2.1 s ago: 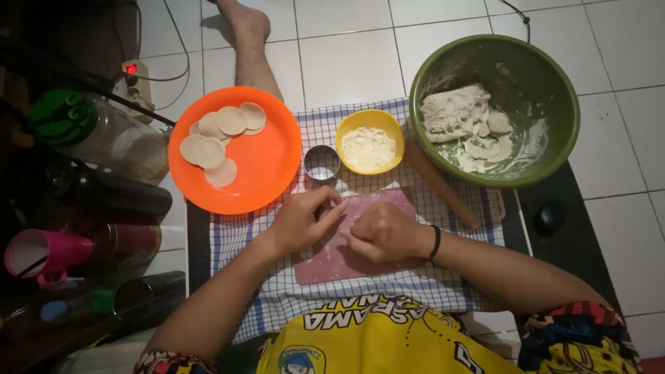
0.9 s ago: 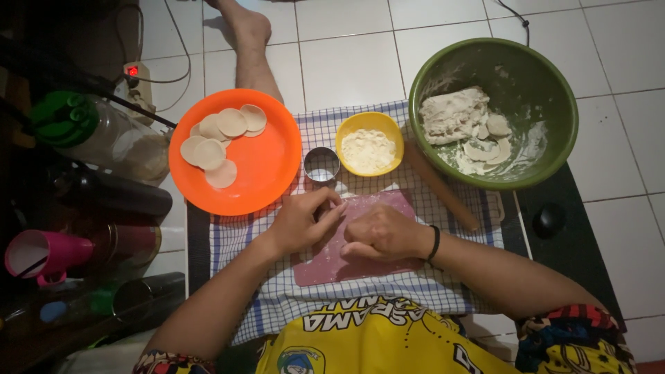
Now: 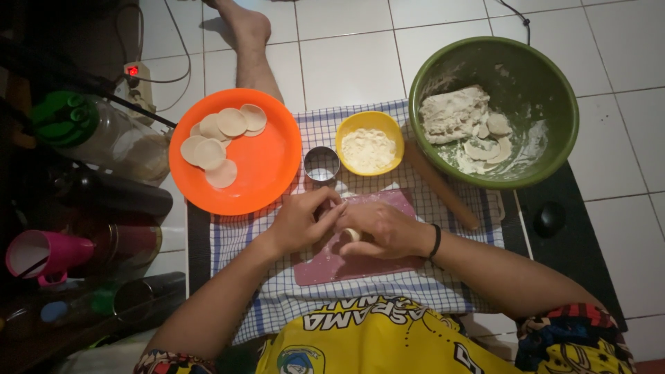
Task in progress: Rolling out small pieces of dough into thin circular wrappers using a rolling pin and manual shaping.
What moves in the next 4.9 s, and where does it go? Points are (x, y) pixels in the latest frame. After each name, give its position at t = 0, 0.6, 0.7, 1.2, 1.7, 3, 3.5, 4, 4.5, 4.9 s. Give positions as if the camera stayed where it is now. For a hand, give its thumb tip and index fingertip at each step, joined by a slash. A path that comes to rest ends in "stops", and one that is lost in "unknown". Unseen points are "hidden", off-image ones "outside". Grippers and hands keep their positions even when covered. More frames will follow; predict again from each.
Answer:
small piece of dough: (351, 235) (361, 240) (365, 241) (363, 233) (356, 231) hidden (345, 234) (354, 230) (361, 238) (369, 241)
right hand: (343, 250)/(337, 229) (345, 257)/(363, 245) (347, 255)/(361, 245) (348, 241)/(358, 241) (350, 237)/(345, 233) (345, 242)/(363, 240) (340, 249)/(324, 228) (342, 246)/(343, 233) (344, 252)/(358, 237) (347, 241)/(368, 242)

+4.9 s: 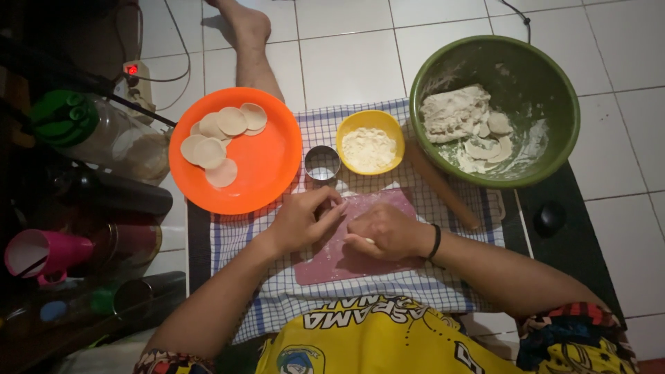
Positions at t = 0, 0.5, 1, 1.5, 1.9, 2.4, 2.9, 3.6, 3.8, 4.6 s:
small piece of dough: (369, 240) (352, 236) (355, 233) (357, 229) (355, 225) hidden hidden hidden (353, 227) (361, 227)
right hand: (347, 240)/(368, 242) (345, 247)/(344, 236) (347, 247)/(370, 245) (343, 234)/(346, 229) (341, 235)/(333, 218) (349, 229)/(333, 212) (350, 235)/(373, 236) (355, 222)/(343, 217) (341, 240)/(338, 223) (342, 228)/(356, 230)

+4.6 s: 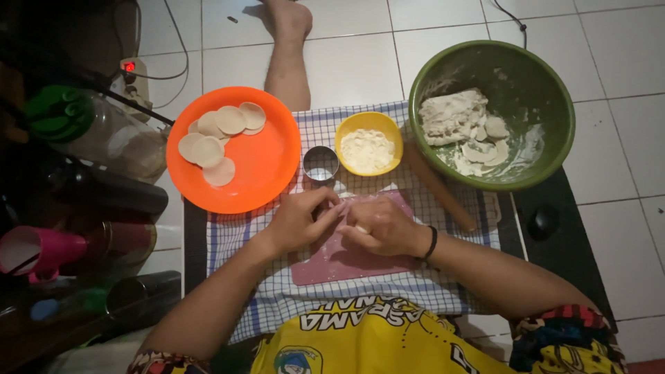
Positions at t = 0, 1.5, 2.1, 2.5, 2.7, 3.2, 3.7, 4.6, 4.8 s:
right hand: (341, 229)/(355, 231) (342, 233)/(356, 233) (340, 239)/(335, 224) (339, 231)/(334, 225) (343, 232)/(336, 228) (342, 251)/(363, 242) (345, 245)/(364, 244) (341, 241)/(335, 227) (342, 242)/(345, 234)

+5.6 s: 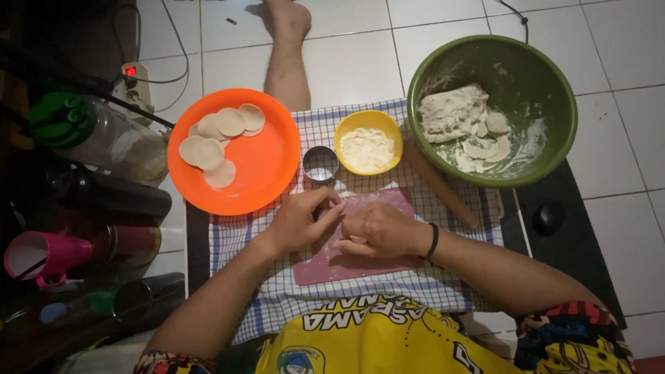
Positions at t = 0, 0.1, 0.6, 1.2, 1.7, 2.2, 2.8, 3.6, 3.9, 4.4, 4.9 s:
small piece of dough: (357, 238) (359, 234) (366, 215) (353, 210) (344, 209) (342, 213) (348, 218) (340, 201) (336, 200) (328, 196) (338, 203)
left hand: (340, 210)/(338, 207) (341, 210)/(338, 205) (339, 208)/(341, 198) (353, 224)/(345, 195) (341, 212)/(341, 206) (344, 210)/(336, 225) (341, 213)/(339, 230) (335, 198)/(333, 223) (347, 204)/(341, 211) (334, 197)/(334, 210) (347, 212)/(347, 202)
right hand: (341, 246)/(357, 239) (342, 243)/(361, 238) (344, 225)/(357, 224) (351, 217)/(342, 183) (339, 222)/(341, 207) (339, 226)/(351, 222) (341, 230)/(359, 231) (346, 195)/(341, 194) (350, 199)/(343, 190) (364, 249)/(360, 248) (360, 213)/(351, 212)

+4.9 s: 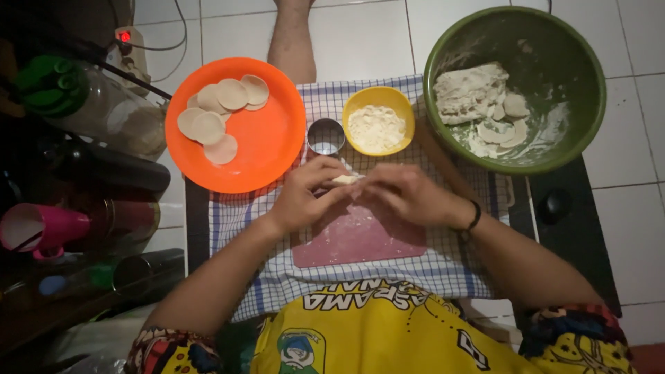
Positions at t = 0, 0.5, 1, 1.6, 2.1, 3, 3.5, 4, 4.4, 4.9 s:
small piece of dough: (345, 180) (344, 178) (346, 180) (348, 182) (346, 181) (349, 185) (350, 188) (351, 192) (355, 193) (341, 206)
left hand: (354, 189)/(354, 179) (352, 189)/(352, 180) (354, 191)/(355, 172) (352, 190)/(354, 174) (351, 189)/(354, 175) (350, 184)/(354, 176) (351, 186)/(356, 183) (355, 195)/(346, 188) (333, 169)/(333, 180) (337, 173)/(337, 183)
right hand: (367, 191)/(357, 190) (372, 222)/(368, 218) (371, 212)/(360, 205) (366, 222)/(368, 220) (366, 221)/(361, 224) (361, 228)/(363, 222) (359, 198)/(352, 188) (359, 197)/(347, 183) (369, 198)/(354, 191) (353, 223)/(336, 209)

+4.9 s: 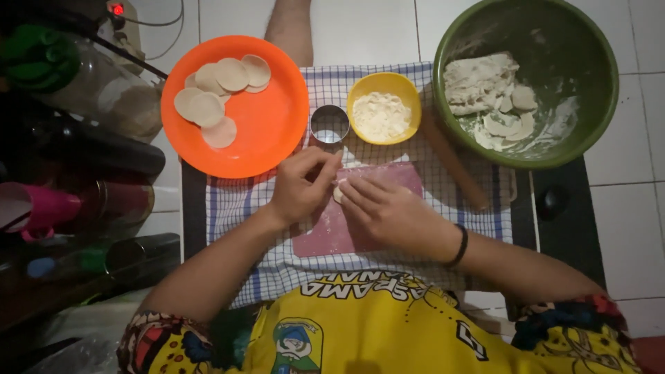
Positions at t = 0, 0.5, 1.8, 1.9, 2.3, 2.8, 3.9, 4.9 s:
small piece of dough: (342, 193) (341, 193) (369, 186) (367, 185) (345, 210) (366, 200) (357, 210) (348, 179)
left hand: (339, 158)/(338, 170) (343, 163)/(345, 171) (343, 163)/(345, 174) (342, 161)/(344, 172) (342, 162)/(345, 173) (342, 161)/(344, 172) (342, 161)/(344, 174) (359, 193)/(358, 168)
right hand: (353, 211)/(336, 196) (354, 209)/(334, 192) (376, 201)/(366, 194) (374, 203)/(362, 194) (354, 221)/(342, 218) (365, 209)/(350, 198) (357, 223)/(359, 220) (358, 187)/(348, 168)

